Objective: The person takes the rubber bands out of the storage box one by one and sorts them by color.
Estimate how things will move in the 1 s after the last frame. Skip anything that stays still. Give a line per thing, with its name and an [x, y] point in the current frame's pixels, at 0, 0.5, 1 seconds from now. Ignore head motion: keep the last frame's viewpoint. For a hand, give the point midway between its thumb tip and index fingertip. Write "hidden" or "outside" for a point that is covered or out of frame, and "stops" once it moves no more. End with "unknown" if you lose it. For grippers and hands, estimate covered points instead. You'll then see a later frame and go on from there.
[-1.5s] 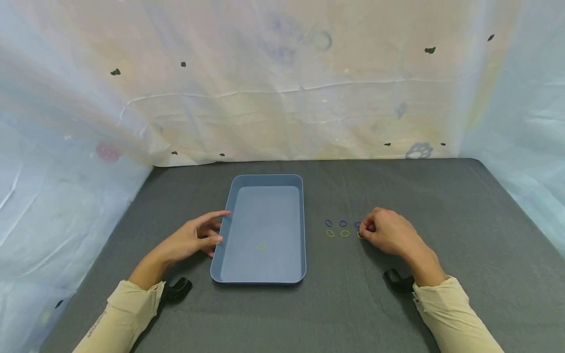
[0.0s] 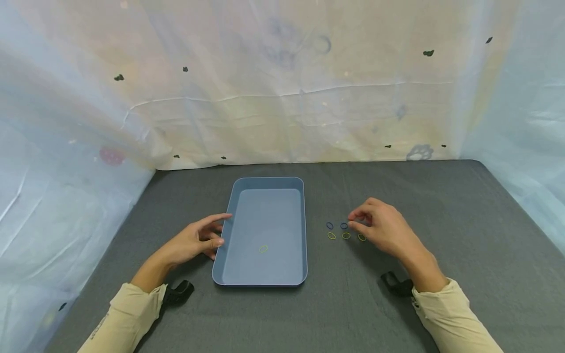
right hand: [347, 226] [332, 229] [301, 234]

